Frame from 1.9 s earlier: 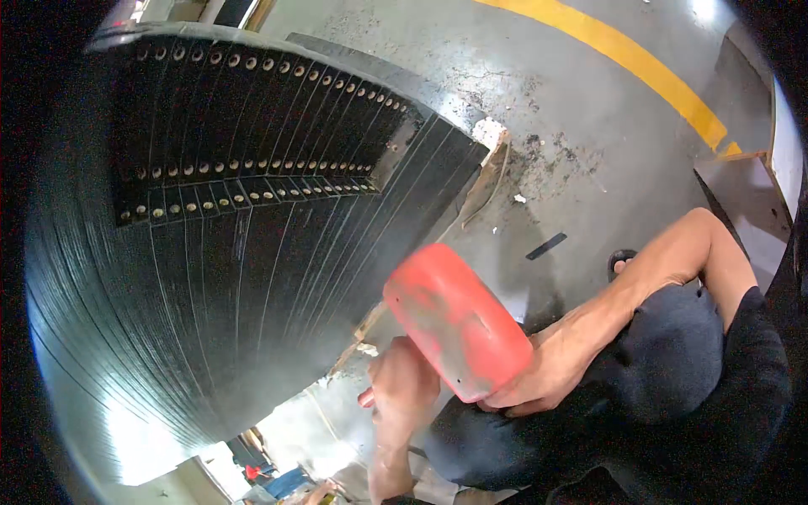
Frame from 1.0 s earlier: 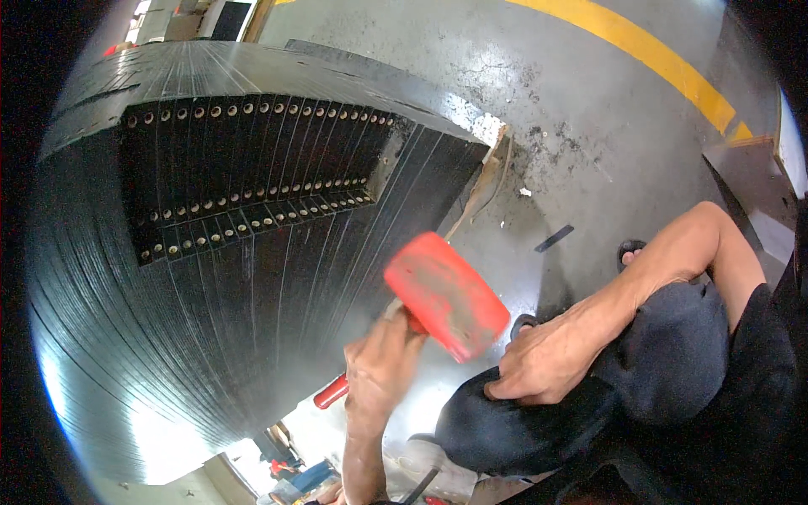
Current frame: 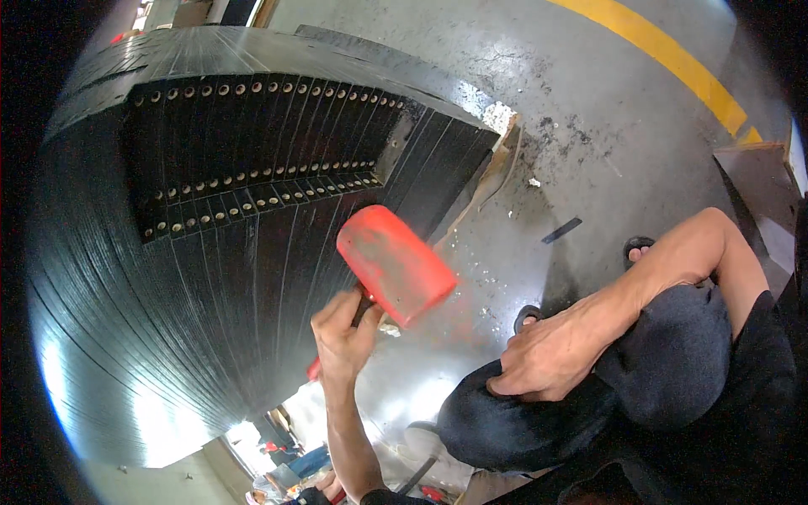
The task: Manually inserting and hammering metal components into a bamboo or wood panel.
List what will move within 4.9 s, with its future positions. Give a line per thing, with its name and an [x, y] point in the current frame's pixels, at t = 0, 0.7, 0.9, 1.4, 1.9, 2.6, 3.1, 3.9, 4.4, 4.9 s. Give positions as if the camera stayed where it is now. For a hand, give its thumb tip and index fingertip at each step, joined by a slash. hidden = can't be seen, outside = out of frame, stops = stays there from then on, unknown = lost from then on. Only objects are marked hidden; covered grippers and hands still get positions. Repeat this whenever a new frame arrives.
red rubber mallet: [394, 268] [420, 300] [393, 268] [431, 281] [407, 260] [368, 322] [368, 275] [386, 286] [337, 315] [314, 353]
left hand: [381, 311]/[374, 298] [389, 333]/[380, 317] [371, 308]/[365, 297] [401, 315]/[394, 300] [402, 301]/[387, 292] [414, 303]/[415, 301] [411, 284]/[408, 277] [409, 302]/[407, 288] [378, 312]/[374, 284] [347, 337]/[346, 304]

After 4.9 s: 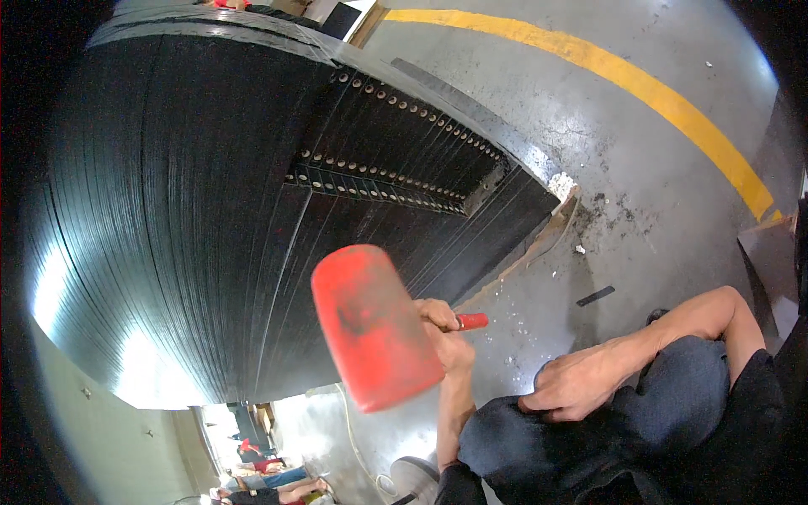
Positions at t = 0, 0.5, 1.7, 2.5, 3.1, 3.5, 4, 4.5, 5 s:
red rubber mallet: [377, 328] [330, 353] [372, 276] [387, 335] [423, 266] [397, 274] [384, 280] [362, 294] [328, 314]
left hand: [415, 320]/[417, 296] [385, 335]/[386, 299] [394, 287]/[423, 298] [431, 304]/[443, 297] [455, 281]/[466, 296] [438, 279]/[448, 277] [418, 282]/[440, 296] [404, 299]/[416, 285] [369, 295]/[384, 281]

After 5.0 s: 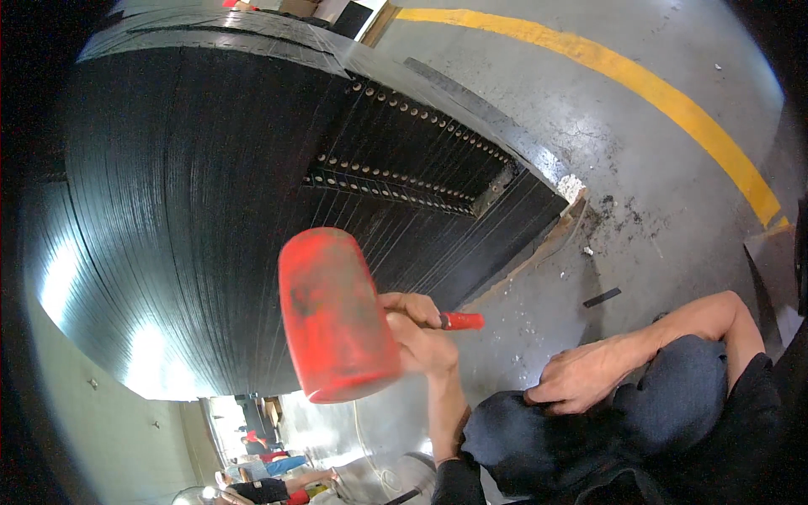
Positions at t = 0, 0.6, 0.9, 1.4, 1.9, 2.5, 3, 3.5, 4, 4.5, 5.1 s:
red rubber mallet: [340, 316] [403, 277] [427, 351] [464, 337] [475, 312] [464, 303] [478, 326] [427, 300] [420, 311] [426, 334] [389, 313]
left hand: [379, 298]/[394, 283] [434, 276]/[442, 275] [460, 313]/[457, 312] [471, 315]/[464, 310] [469, 333]/[456, 303] [460, 330]/[445, 305] [453, 337]/[451, 331] [425, 330]/[414, 312] [421, 340]/[409, 314] [416, 345]/[405, 322] [403, 345]/[390, 322]
right hand: [550, 411]/[538, 395] [550, 410]/[539, 397] [554, 406]/[543, 392] [547, 413]/[537, 397] [546, 415]/[539, 398] [544, 413]/[540, 402] [556, 413]/[550, 404] [553, 420]/[547, 415] [550, 421]/[543, 417] stops

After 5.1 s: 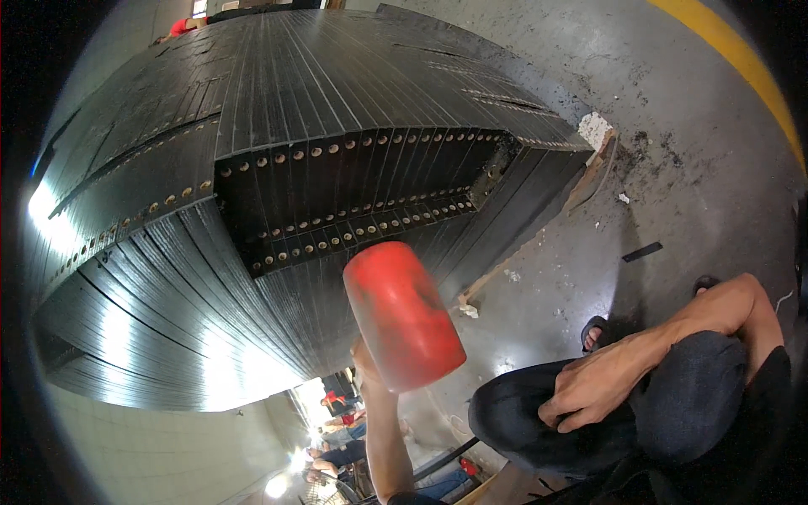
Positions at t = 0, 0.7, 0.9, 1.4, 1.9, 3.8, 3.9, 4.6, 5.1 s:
red rubber mallet: [403, 317] [496, 294] [515, 280] [522, 278] [510, 244] [470, 350] [474, 348] [468, 279] [488, 275]
left hand: [422, 346]/[406, 326] [479, 320]/[465, 315] [504, 312]/[484, 306] [517, 315]/[502, 312] [537, 267]/[511, 251] unknown
right hand: [563, 428]/[561, 417] [567, 323]/[547, 252] [559, 335]/[535, 258] [556, 334]/[533, 260] [509, 303]/[493, 278] [492, 343]/[481, 329] [500, 343]/[491, 329] [500, 296]/[487, 274] [510, 292]/[494, 267]

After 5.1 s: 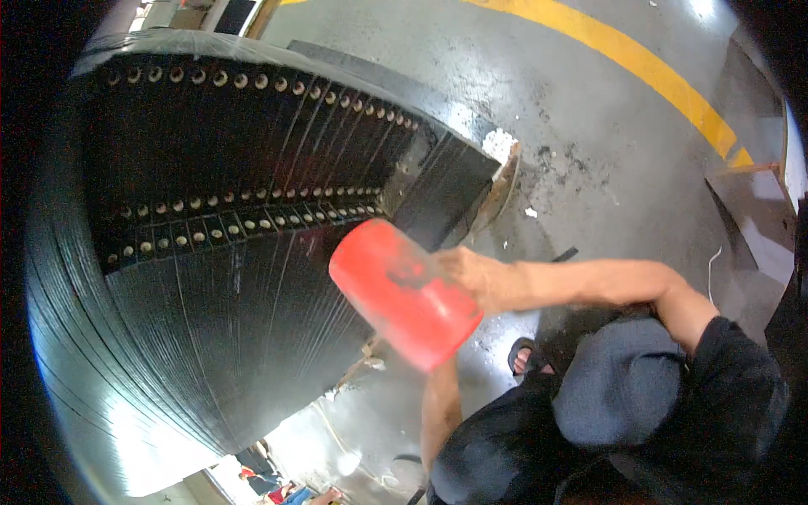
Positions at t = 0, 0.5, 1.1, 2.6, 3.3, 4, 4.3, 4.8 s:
red rubber mallet: [405, 294] [416, 275] [375, 381] [462, 350] [452, 355] [460, 337] [454, 346] [452, 349]
right hand: [434, 311]/[411, 284] [449, 303]/[434, 282] [418, 356]/[396, 338] [344, 266]/[278, 206] [492, 286]/[482, 277] [394, 240]/[345, 188] [475, 289]/[453, 279] [556, 248]/[552, 238]

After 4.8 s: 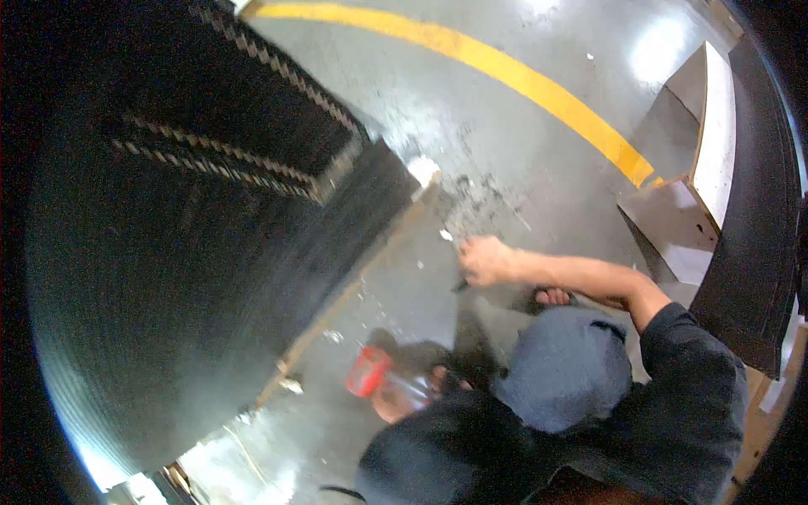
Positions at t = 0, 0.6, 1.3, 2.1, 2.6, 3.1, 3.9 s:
flat dark metal blade: [465, 284] [465, 295] [260, 54] hidden hidden hidden hidden
left hand: [388, 390]/[382, 388] [369, 347]/[367, 342] [101, 264]/[69, 260] [122, 236]/[106, 222] [182, 309]/[222, 275] [169, 291]/[198, 316] [108, 233]/[141, 295]
right hand: [472, 275]/[469, 266] [469, 287]/[467, 281] [327, 220]/[314, 202] [209, 175]/[223, 178] [202, 179]/[221, 182] [138, 160]/[176, 198] [112, 153]/[147, 194]

